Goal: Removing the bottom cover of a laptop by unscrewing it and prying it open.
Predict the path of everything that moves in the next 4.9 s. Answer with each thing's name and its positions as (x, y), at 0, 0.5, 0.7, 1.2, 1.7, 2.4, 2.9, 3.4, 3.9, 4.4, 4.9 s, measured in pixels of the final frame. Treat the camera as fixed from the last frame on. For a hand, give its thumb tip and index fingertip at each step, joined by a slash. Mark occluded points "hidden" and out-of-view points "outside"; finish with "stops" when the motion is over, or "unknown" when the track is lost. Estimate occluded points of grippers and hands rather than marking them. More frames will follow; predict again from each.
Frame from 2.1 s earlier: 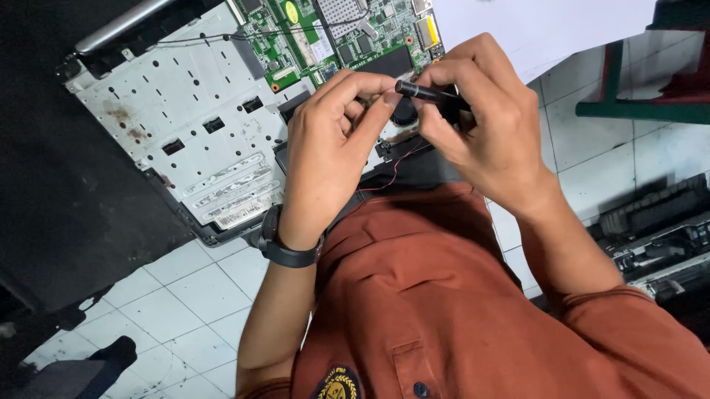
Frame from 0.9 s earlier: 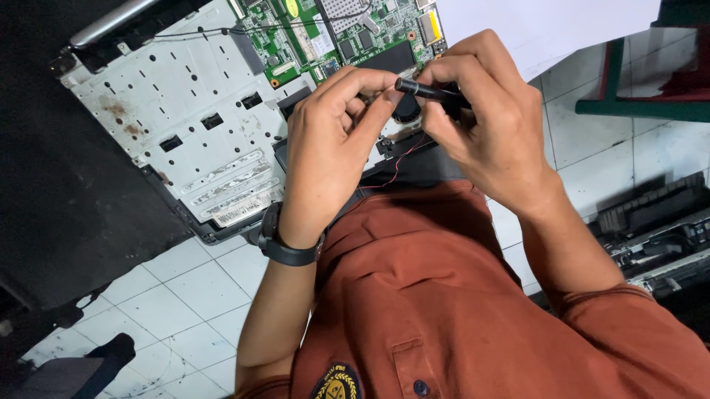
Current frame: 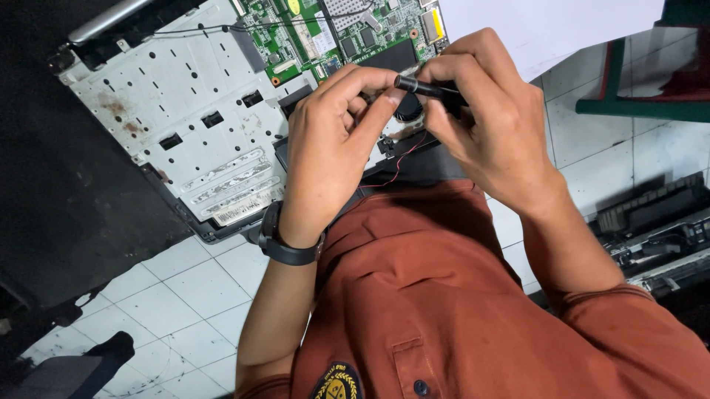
black precision screwdriver: (435, 92) (438, 92) (438, 92) (448, 94) (474, 90) (480, 77) (471, 69) (464, 59) (461, 56) (461, 54) (466, 63)
left hand: (395, 94)/(401, 96) (395, 93)/(400, 99) (396, 91)/(400, 97) (397, 90)/(403, 95) (418, 83)/(418, 88) (415, 90)/(409, 73) (412, 100)/(409, 62) (413, 97)/(411, 65) (410, 96)/(413, 60) (411, 100)/(415, 63) (415, 108)/(415, 63)
right hand: (431, 90)/(426, 78) (438, 90)/(429, 79) (437, 90)/(429, 79) (435, 88)/(429, 76) (434, 92)/(444, 73) (437, 68)/(452, 76) (441, 57)/(431, 38) (428, 50)/(436, 37) (436, 49)/(445, 44) (435, 57)/(443, 47) (437, 51)/(437, 51)

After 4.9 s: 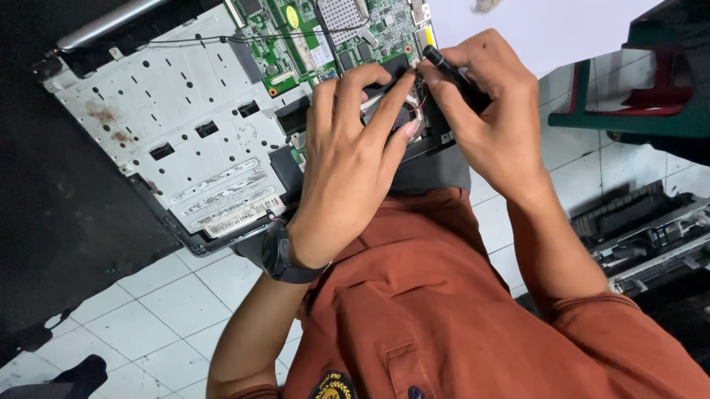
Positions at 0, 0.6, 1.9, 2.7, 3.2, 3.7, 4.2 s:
black precision screwdriver: (457, 79) (459, 84) (456, 62) (441, 68) (519, 82) (505, 94) (496, 91)
left hand: (410, 121)/(410, 78) (413, 127)/(412, 79) (405, 121)/(401, 75) (402, 120)/(400, 76) (374, 152)/(382, 113) (388, 127)/(390, 89) (388, 126)/(388, 88)
right hand: (430, 68)/(430, 68) (433, 75)/(422, 61) (433, 62)/(429, 44) (446, 57)/(424, 49) (510, 93)/(501, 88) (503, 103)/(502, 48) (495, 103)/(494, 46)

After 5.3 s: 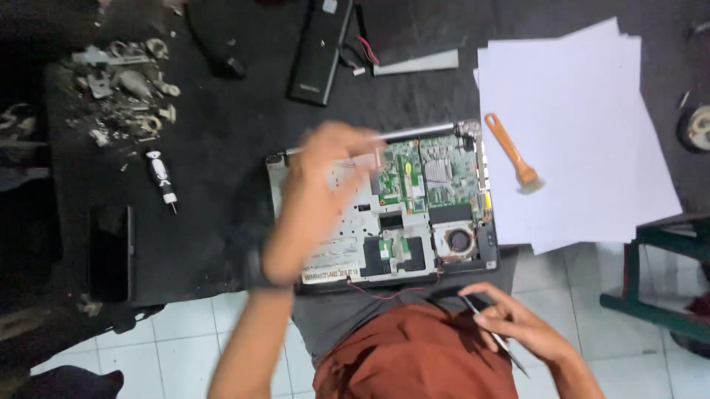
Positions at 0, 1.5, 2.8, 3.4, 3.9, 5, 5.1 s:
black precision screwdriver: (495, 336) (466, 304) (555, 387) (549, 376) (573, 350) (510, 258) (508, 258)
tiny screw: hidden hidden (441, 329) (435, 310) (463, 280) (476, 253) (476, 253)
left hand: (371, 161)/(380, 150) (311, 116)/(301, 121) (427, 322)/(417, 294) (427, 311)/(413, 286) (455, 279)/(446, 258) (440, 249)/(446, 222) (440, 249)/(446, 221)
right hand: (476, 320)/(458, 298) (456, 295)/(460, 264) (496, 391)/(516, 349) (479, 375)/(488, 335) (501, 325)/(509, 295) (496, 264)/(537, 265) (494, 264)/(532, 266)

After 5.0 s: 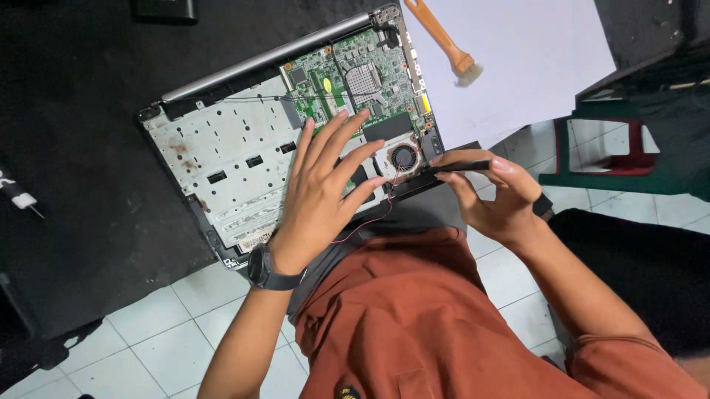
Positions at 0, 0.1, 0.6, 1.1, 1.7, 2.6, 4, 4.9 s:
black precision screwdriver: (460, 167) (458, 168) (456, 179) (448, 172) (451, 175) (511, 146) (438, 213) (555, 272)
right hand: (446, 178)/(490, 168) (445, 178)/(486, 169) (434, 181)/(484, 188) (445, 176)/(478, 175) (443, 189)/(487, 177) (484, 153)/(563, 128) (435, 204)/(444, 176) (522, 299)/(497, 249)

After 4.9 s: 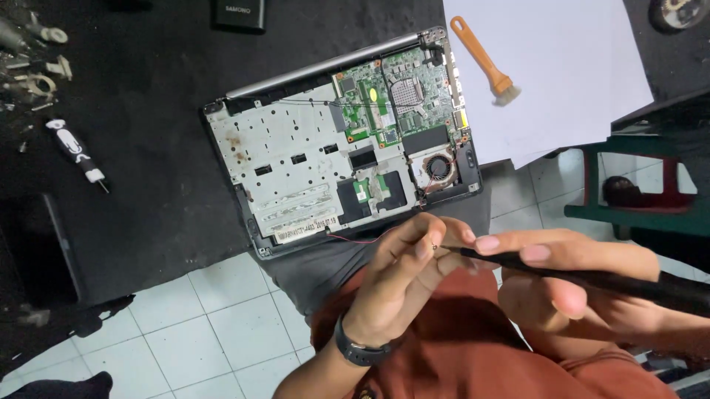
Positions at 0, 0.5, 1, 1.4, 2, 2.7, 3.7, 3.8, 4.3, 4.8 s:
black precision screwdriver: (588, 277) (585, 258) (555, 249) (527, 221) (558, 177) (476, 192) (441, 200) (437, 203) (443, 217) (440, 201)
tiny screw: (435, 246) (442, 236) (432, 202) (423, 186) (456, 174) (420, 191) (409, 193) (408, 194) hidden hidden
left hand: (428, 243)/(436, 253) (433, 227)/(457, 231) (426, 203)/(447, 194) (417, 185)/(438, 182) (394, 181)/(396, 165) (415, 194)/(411, 192) (412, 188)/(415, 175) stops
right hand: (554, 301)/(531, 252) (541, 273)/(532, 225) (502, 263)/(489, 211) (484, 215)/(483, 195) (525, 170)/(615, 162) (462, 192)/(519, 194) (442, 206)/(463, 208) (436, 205)/(458, 213) (430, 207)/(447, 227) (427, 213)/(453, 215)

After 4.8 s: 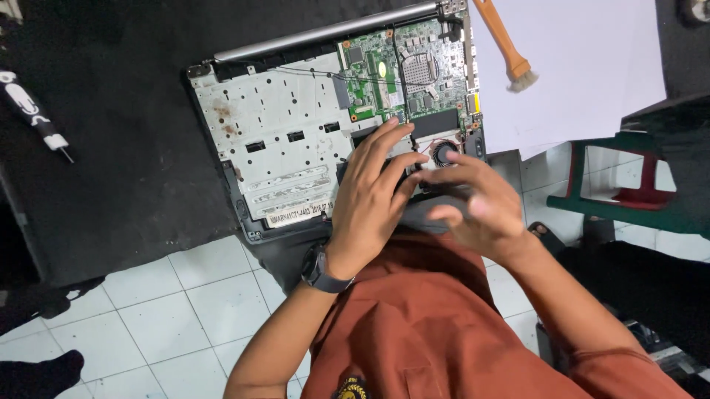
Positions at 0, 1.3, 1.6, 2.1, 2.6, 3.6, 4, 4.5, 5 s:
black precision screwdriver: (453, 192) (552, 156) (545, 157) (495, 135) (489, 143) (452, 119) (454, 121) (459, 134) (457, 129)
thin red and black fan cable: hidden hidden (447, 155) (474, 145) (472, 149) (440, 136) (439, 137) (437, 145) (440, 137)
left hand: (415, 172)/(423, 160) (419, 171)/(428, 154) (423, 194)/(420, 181) (445, 167)/(446, 149) (431, 191)/(411, 178) (416, 143)/(411, 136) (421, 148)/(413, 140) (427, 153)/(416, 141) (424, 156)/(415, 141)
right hand: (434, 202)/(472, 208) (517, 167)/(601, 120) (523, 157)/(515, 143) (498, 133)/(492, 122) (490, 144)/(480, 130) (461, 126)/(466, 117) (471, 124)/(475, 117) (478, 138)/(472, 127) (459, 137)/(460, 116)

